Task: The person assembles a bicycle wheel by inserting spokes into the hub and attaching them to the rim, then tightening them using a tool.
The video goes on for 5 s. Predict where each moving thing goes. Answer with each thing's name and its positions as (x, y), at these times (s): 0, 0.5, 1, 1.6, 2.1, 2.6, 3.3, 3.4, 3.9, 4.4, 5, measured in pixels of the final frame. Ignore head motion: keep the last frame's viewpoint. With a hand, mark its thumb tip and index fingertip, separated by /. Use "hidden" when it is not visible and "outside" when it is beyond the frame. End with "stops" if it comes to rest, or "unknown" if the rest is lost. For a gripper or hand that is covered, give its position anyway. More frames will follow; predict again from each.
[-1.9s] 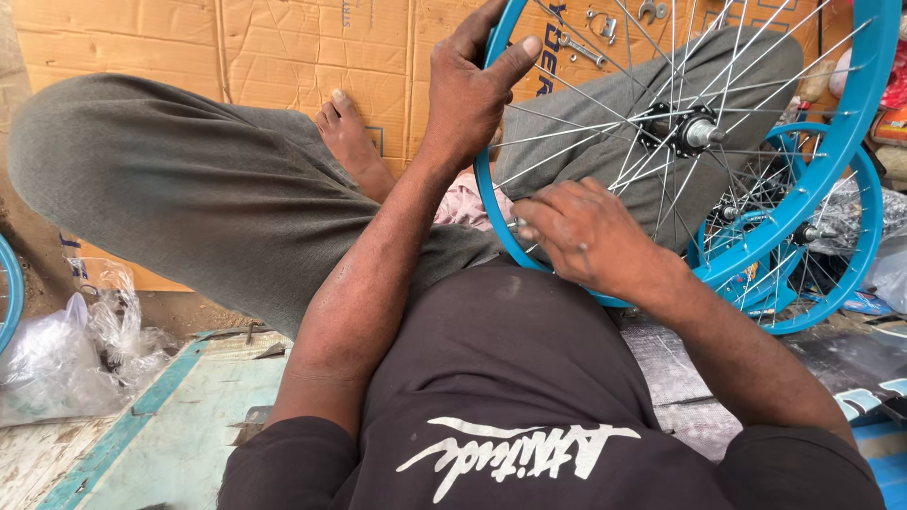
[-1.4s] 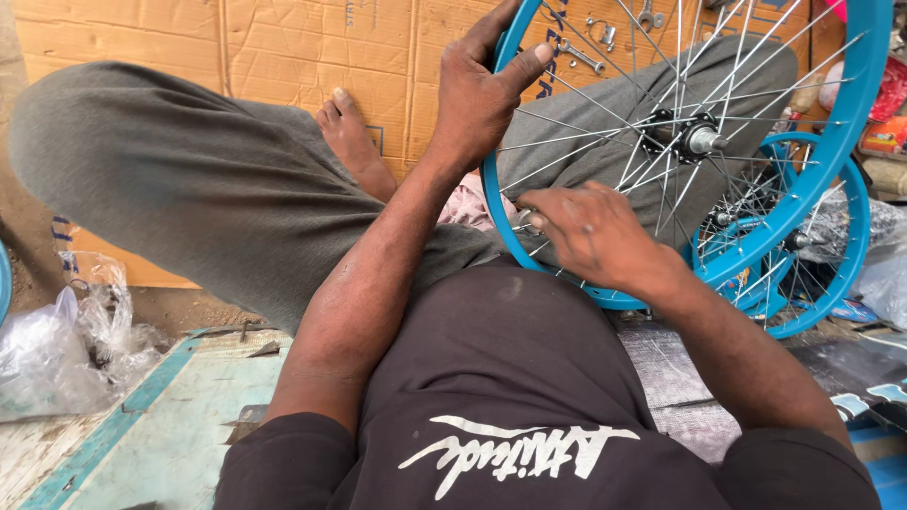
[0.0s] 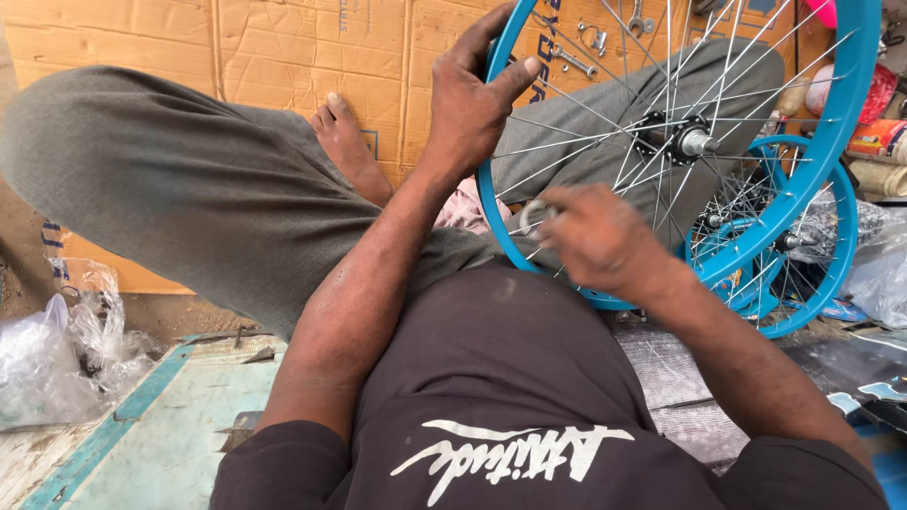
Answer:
round metal spoke wrench: (537, 218) (508, 200) (508, 217) (522, 203) (518, 201) (521, 205) (559, 174) (544, 165) (521, 198) (510, 212) (523, 214)
left hand: (533, 64)/(512, 7) (547, 53)/(526, 1) (525, 60)/(510, 5) (519, 55)/outside (512, 56)/(493, 1) (515, 58)/(494, 2) (517, 62)/(502, 7) (517, 67)/(502, 14) (519, 54)/(507, 6) (518, 57)/(506, 12) (525, 67)/(505, 11)
right hand: (552, 243)/(544, 230) (514, 202)/(502, 182) (530, 210)/(531, 204) (532, 231)/(523, 211) (525, 224)/(516, 204) (526, 225)/(527, 208) (554, 204)/(563, 183) (558, 191)/(552, 171) (549, 205)/(523, 183) (526, 193)/(524, 190) (546, 246)/(532, 213)

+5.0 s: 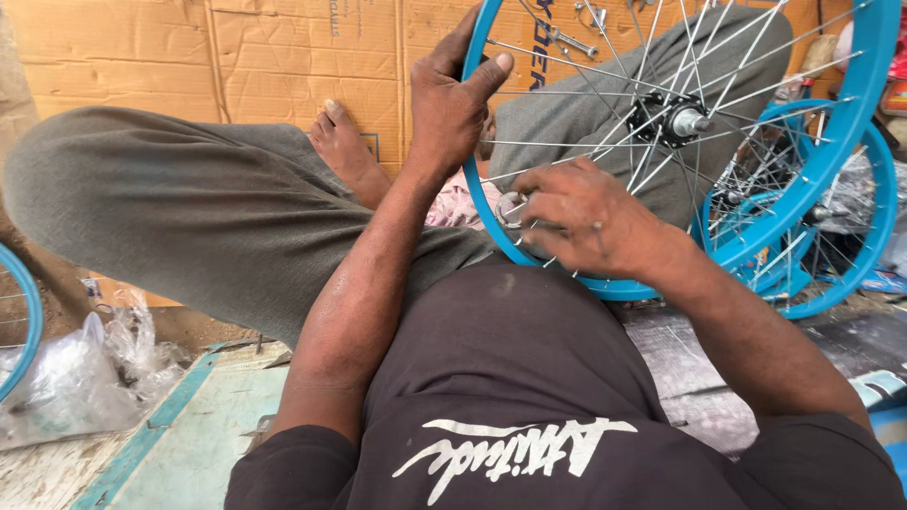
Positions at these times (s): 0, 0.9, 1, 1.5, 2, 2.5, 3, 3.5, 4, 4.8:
round metal spoke wrench: (512, 210) (524, 190) (549, 197) (523, 227) (522, 233) (530, 205) (512, 194) (496, 212) stops
left hand: (507, 59)/(484, 3) (513, 60)/outside (510, 61)/(492, 3) (509, 57)/outside (513, 58)/outside (498, 67)/(479, 14) (509, 30)/outside (496, 56)/outside (480, 51)/outside (482, 57)/outside
right hand: (538, 241)/(520, 209) (545, 227)/(531, 213) (552, 215)/(555, 205) (545, 229)/(515, 209) (539, 235)/(528, 211) (546, 232)/(549, 210) (533, 198)/(514, 180) (514, 213)/(518, 198) (510, 229)/(516, 210) (502, 222)/(500, 191)

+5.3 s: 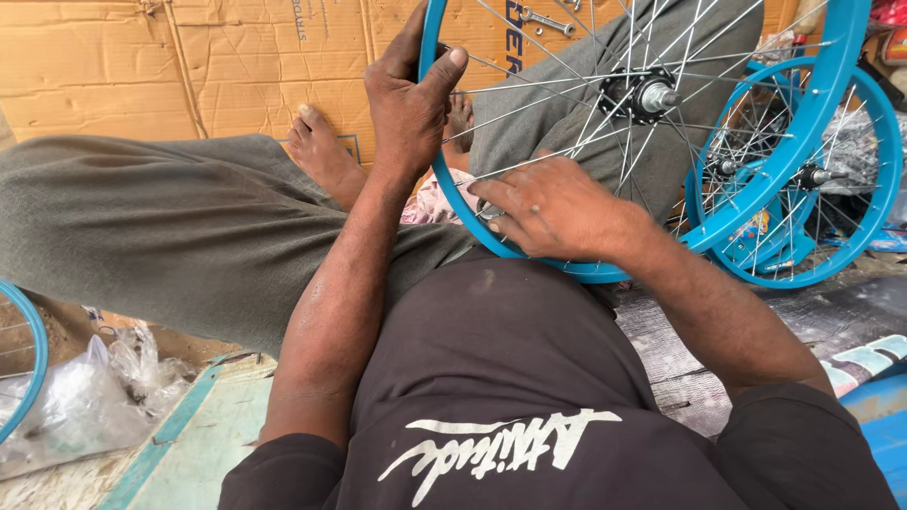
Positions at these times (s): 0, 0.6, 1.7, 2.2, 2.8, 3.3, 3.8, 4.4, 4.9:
round metal spoke wrench: (490, 217) hidden (497, 220) (494, 213) (499, 218) (496, 158) (488, 197) stops
left hand: (462, 52)/outside (461, 40)/(453, 18) (471, 57)/(438, 3) (469, 60)/(444, 6) (474, 60)/(446, 3) (467, 64)/(442, 5) stops
right hand: (494, 225)/(476, 190) (529, 208)/(509, 191) (515, 218)/(496, 202) (522, 241)/(517, 226) (515, 223)/(501, 202) (508, 177)/(501, 159) (494, 203)/(482, 183) (499, 218)/(480, 171) (494, 193)/(482, 179)

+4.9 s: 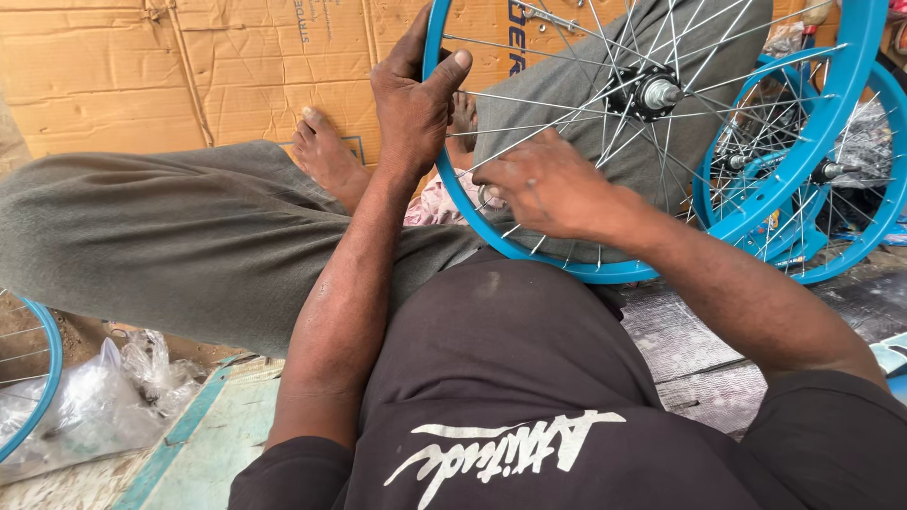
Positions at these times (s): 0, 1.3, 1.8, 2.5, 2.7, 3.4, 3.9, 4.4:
round metal spoke wrench: (492, 195) (486, 206) (498, 211) (501, 164) (492, 165) (500, 216) (494, 213) (494, 205)
left hand: (466, 57)/(436, 2) (464, 59)/(437, 1) (465, 60)/(434, 1) (461, 59)/(435, 2) (460, 64)/(433, 10) (473, 54)/outside (473, 56)/outside (472, 59)/(450, 3)
right hand: (497, 192)/(484, 178) (504, 205)/(490, 182) (499, 214)/(487, 181) (524, 182)/(519, 171) (516, 191)/(497, 174) (505, 216)/(496, 205) (500, 195)/(502, 192) (513, 225)/(502, 218)

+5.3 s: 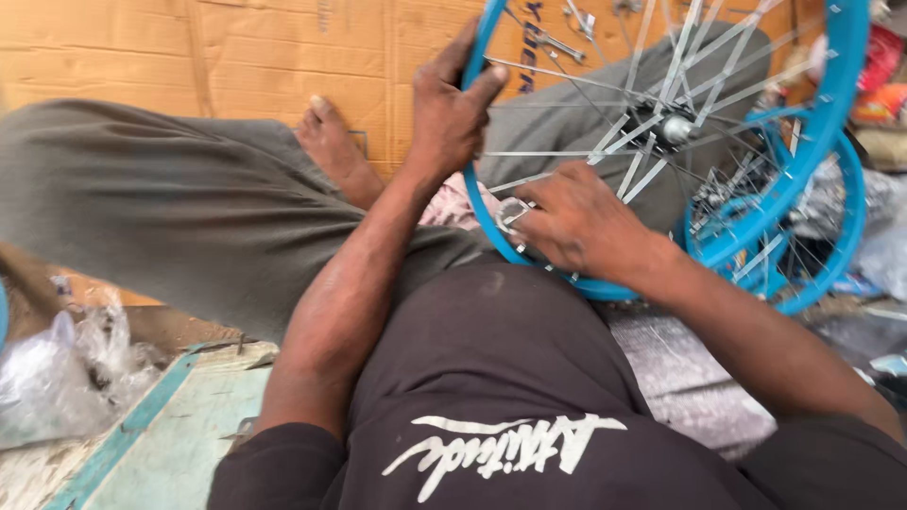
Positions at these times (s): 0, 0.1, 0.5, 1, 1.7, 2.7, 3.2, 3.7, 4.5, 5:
blue spoked bicycle wheel: (659, 125) (658, 127) (657, 125) (665, 120) (661, 120) (663, 135) (654, 161) outside outside outside
round metal spoke wrench: (514, 215) (509, 216) (513, 213) (512, 188) (505, 213) (489, 222) (435, 250) (266, 141) hidden hidden
pink cloth: (452, 204) (452, 204) (452, 204) (452, 204) (452, 204) (452, 204) (452, 204) (452, 204) (452, 204) (432, 216)
left hand: (499, 74)/(486, 21) (499, 68)/(484, 8) (498, 71)/(481, 11) (500, 87)/(472, 17) (497, 66)/(485, 8) (491, 72)/(471, 9) (474, 39)/outside outside outside (420, 213)/(419, 197)
right hand: (525, 240)/(529, 229) (514, 225)/(514, 204) (523, 246)/(509, 207) (521, 208)/(510, 187) (508, 221)/(504, 199) (496, 218)/(500, 208) (461, 260)/(433, 221) (296, 144)/(268, 120) (435, 15)/outside (472, 88)/(467, 65)

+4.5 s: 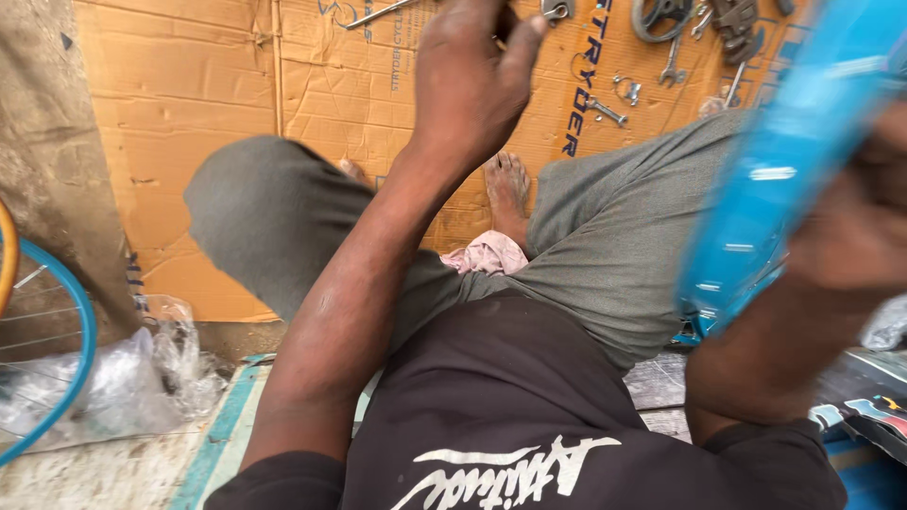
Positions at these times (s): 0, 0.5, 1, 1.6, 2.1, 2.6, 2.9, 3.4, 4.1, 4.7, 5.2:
blue spoked bicycle wheel: (822, 142) outside (758, 44) outside outside (725, 267) (739, 260) (775, 265) (748, 213) (757, 227) (752, 217)
round metal spoke wrench: hidden hidden hidden hidden hidden (541, 326) (561, 305) (617, 308) (587, 268) (599, 277) (606, 282)
pink cloth: (486, 256) (511, 252) (463, 271) (478, 246) (608, 356) stops
left hand: (536, 19)/(509, 30) (504, 250)/(502, 234) (478, 278)/(478, 269) (524, 252)/(546, 223) (470, 152)/(454, 125) (494, 274)/(511, 205) (562, 225)/(535, 174) (624, 230)/(607, 175) (596, 185)/(578, 135) (601, 196)/(584, 145) (597, 192)/(578, 142)
right hand: (642, 149)/(648, 128) (617, 174)/(617, 157) (598, 123)/(593, 107) (614, 124)/(602, 106) (635, 203)/(620, 187) (564, 321)/(545, 318) (578, 313)/(570, 306) (627, 303)/(615, 285) (601, 269)/(597, 246) (611, 283)/(600, 261) (607, 295)/(601, 256)

